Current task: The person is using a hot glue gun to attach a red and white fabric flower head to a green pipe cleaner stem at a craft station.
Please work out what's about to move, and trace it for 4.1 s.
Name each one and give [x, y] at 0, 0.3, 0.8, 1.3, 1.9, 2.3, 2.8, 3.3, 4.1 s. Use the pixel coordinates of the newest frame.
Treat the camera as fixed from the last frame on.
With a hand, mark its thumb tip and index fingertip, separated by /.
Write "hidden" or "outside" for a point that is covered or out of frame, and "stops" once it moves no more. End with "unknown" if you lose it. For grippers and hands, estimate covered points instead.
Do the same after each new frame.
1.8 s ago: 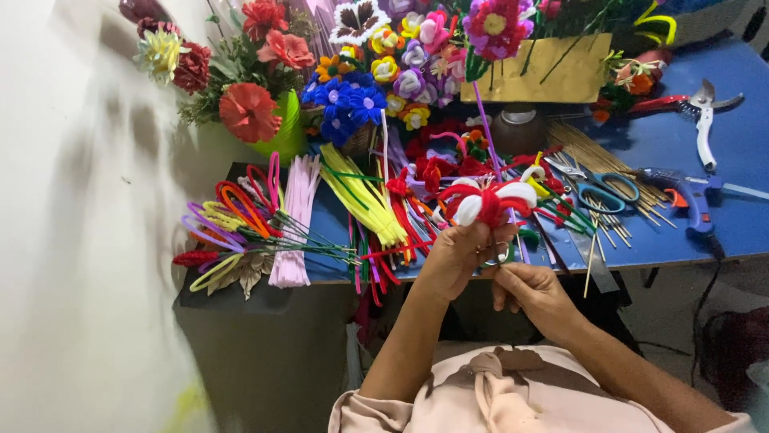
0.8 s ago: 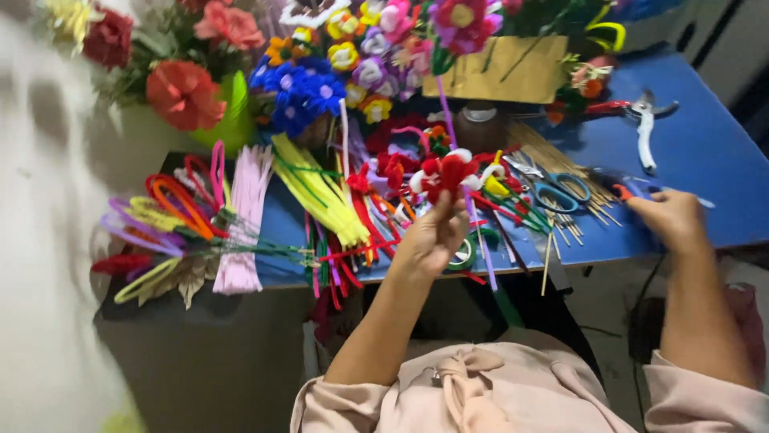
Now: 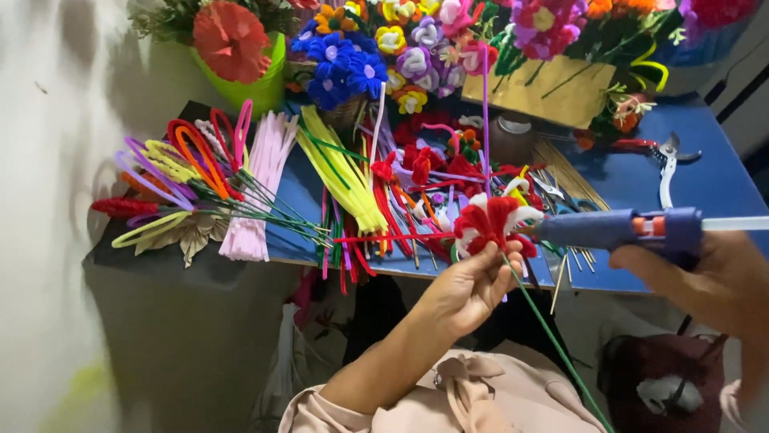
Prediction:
blue hot glue gun: [637, 232] [606, 228] [592, 225] [587, 217] [588, 220] [588, 213] [583, 226] [597, 226] [598, 243]
left hand: [495, 244]/[517, 247] [495, 250]/[519, 254] [492, 250]/[515, 252] [492, 251]/[514, 253] [493, 249]/[518, 251] [490, 250]/[515, 254] [492, 250]/[514, 252] [493, 253]/[514, 259] [493, 256]/[515, 263]
right hand: [620, 258]/[626, 269] [601, 252]/[651, 287] [590, 253]/[655, 281] [586, 242]/[624, 263] [590, 251]/[634, 265] [589, 238]/[642, 266] [585, 261]/[643, 271] [595, 251]/[636, 274] [596, 268]/[643, 287]

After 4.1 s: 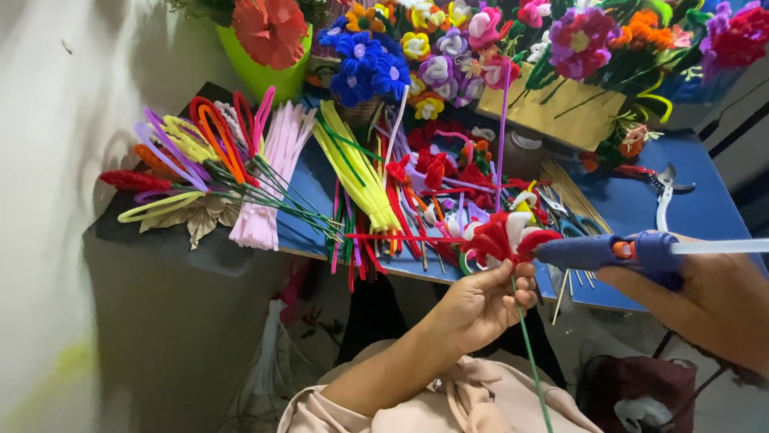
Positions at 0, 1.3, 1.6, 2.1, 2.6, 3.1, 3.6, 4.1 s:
red and white flower with green stem: [506, 242] [510, 252] [512, 255] [514, 256] stops
blue hot glue gun: [622, 254] [628, 253] [628, 257] [626, 260] [632, 257] [631, 269] [637, 259] [628, 263]
left hand: [510, 262]/[532, 269] [517, 277]/[549, 288] [517, 281]/[550, 290] [523, 285]/[553, 293] [524, 285]/[552, 293] [527, 297]/[561, 292] stops
right hand: [613, 280]/[656, 300] [622, 278]/[688, 309] [619, 284]/[678, 307] [615, 290]/[669, 297] [624, 284]/[679, 304] [620, 297]/[652, 286] [632, 281]/[690, 306] [623, 287]/[687, 312]

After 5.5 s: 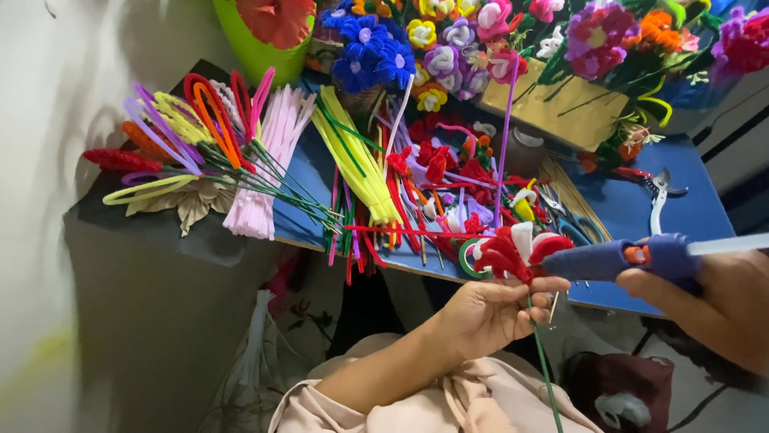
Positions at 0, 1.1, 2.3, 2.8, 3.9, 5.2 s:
red and white flower with green stem: [518, 254] [517, 256] [527, 252] [496, 197] [487, 213] [473, 197]
blue hot glue gun: [633, 260] [646, 265] [620, 275] [687, 245] [653, 318] [628, 316]
left hand: [528, 289]/[563, 285] [524, 290]/[558, 286] [532, 289]/[548, 284] [501, 217]/[518, 230] [489, 233]/[498, 245] [480, 227]/[483, 215]
right hand: [628, 280]/[686, 306] [637, 274]/[635, 309] [613, 304]/[662, 308] [701, 246]/[665, 255] [679, 324]/[618, 317] [654, 324]/[600, 319]

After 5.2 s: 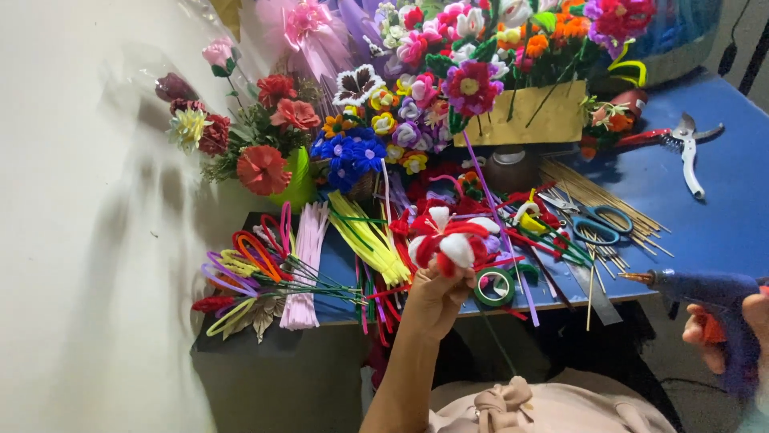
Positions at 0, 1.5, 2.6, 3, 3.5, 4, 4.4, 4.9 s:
red and white flower with green stem: [447, 244] [486, 242] [477, 257] [461, 248] [461, 245] [466, 245] [474, 245] [477, 244]
blue hot glue gun: [719, 298] [581, 322] [584, 261] [587, 318] [595, 306] [590, 307] [580, 264] [559, 243]
left hand: [462, 269]/[465, 255] [495, 265]/[513, 255] [494, 269]/[498, 267] [484, 260]/[487, 267] [472, 264]/[483, 256] [480, 265]/[487, 262] [488, 265]/[498, 263] [494, 256]/[497, 257]
right hand: [750, 300]/[690, 310] [599, 313]/[585, 346] [562, 286]/[586, 279] [547, 336]/[554, 334] [562, 334]/[572, 332] [558, 324]/[555, 336] [569, 283]/[598, 290] [546, 262]/[580, 262]

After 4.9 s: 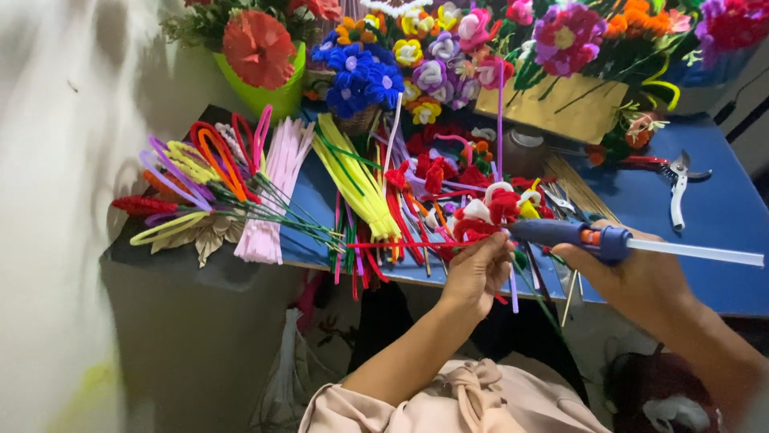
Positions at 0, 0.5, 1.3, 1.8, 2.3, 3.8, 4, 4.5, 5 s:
red and white flower with green stem: [489, 216] [490, 220] [492, 225] [494, 224] [492, 223] [503, 218] [503, 219] [509, 221] [503, 218]
blue hot glue gun: [579, 238] [578, 238] [576, 243] [577, 246] [581, 238] [597, 241] [596, 244] stops
left hand: [504, 234]/[505, 236] [509, 239]/[507, 244] [513, 245]/[510, 248] stops
right hand: [563, 253]/[591, 261] [563, 254]/[597, 258] [559, 260]/[597, 260] [560, 263]/[606, 266] [564, 254]/[594, 258] [578, 256]/[607, 267] [577, 257]/[607, 266] [576, 262]/[615, 271] [580, 265]/[613, 269]

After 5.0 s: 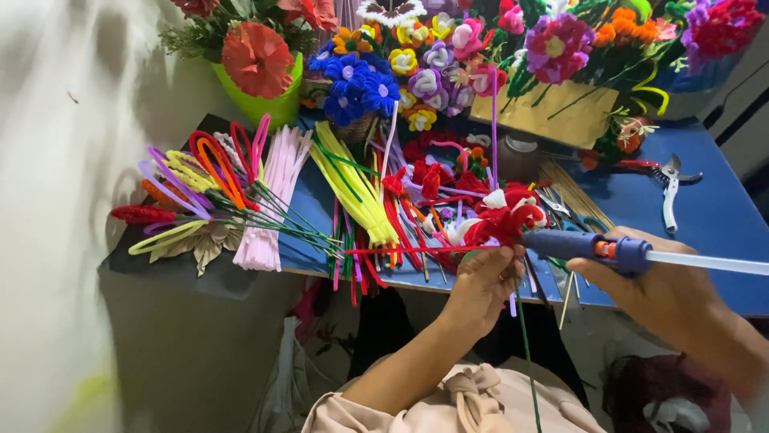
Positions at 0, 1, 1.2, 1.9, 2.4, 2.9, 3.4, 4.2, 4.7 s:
red and white flower with green stem: [500, 223] [498, 217] [487, 208] [501, 213] [489, 202] [506, 257] [507, 279] [478, 236] [492, 245]
blue hot glue gun: [597, 249] [600, 249] [626, 244] [613, 244] [663, 230] [696, 254] [658, 244] [694, 249] [694, 249]
left hand: [509, 252]/[512, 254] [505, 247]/[511, 247] [495, 239]/[503, 243] [499, 243]/[509, 251] [493, 229]/[499, 237] [500, 271]/[504, 251] [510, 287]/[503, 283] [492, 261]/[481, 248] [505, 269]/[501, 268]
right hand: [577, 267]/[609, 271] [582, 267]/[612, 270] [603, 258]/[618, 270] [583, 260]/[613, 269] [664, 218]/[614, 262] [680, 257]/[665, 259] [648, 243]/[659, 257] [557, 325]/[546, 296] [531, 324]/[516, 312]

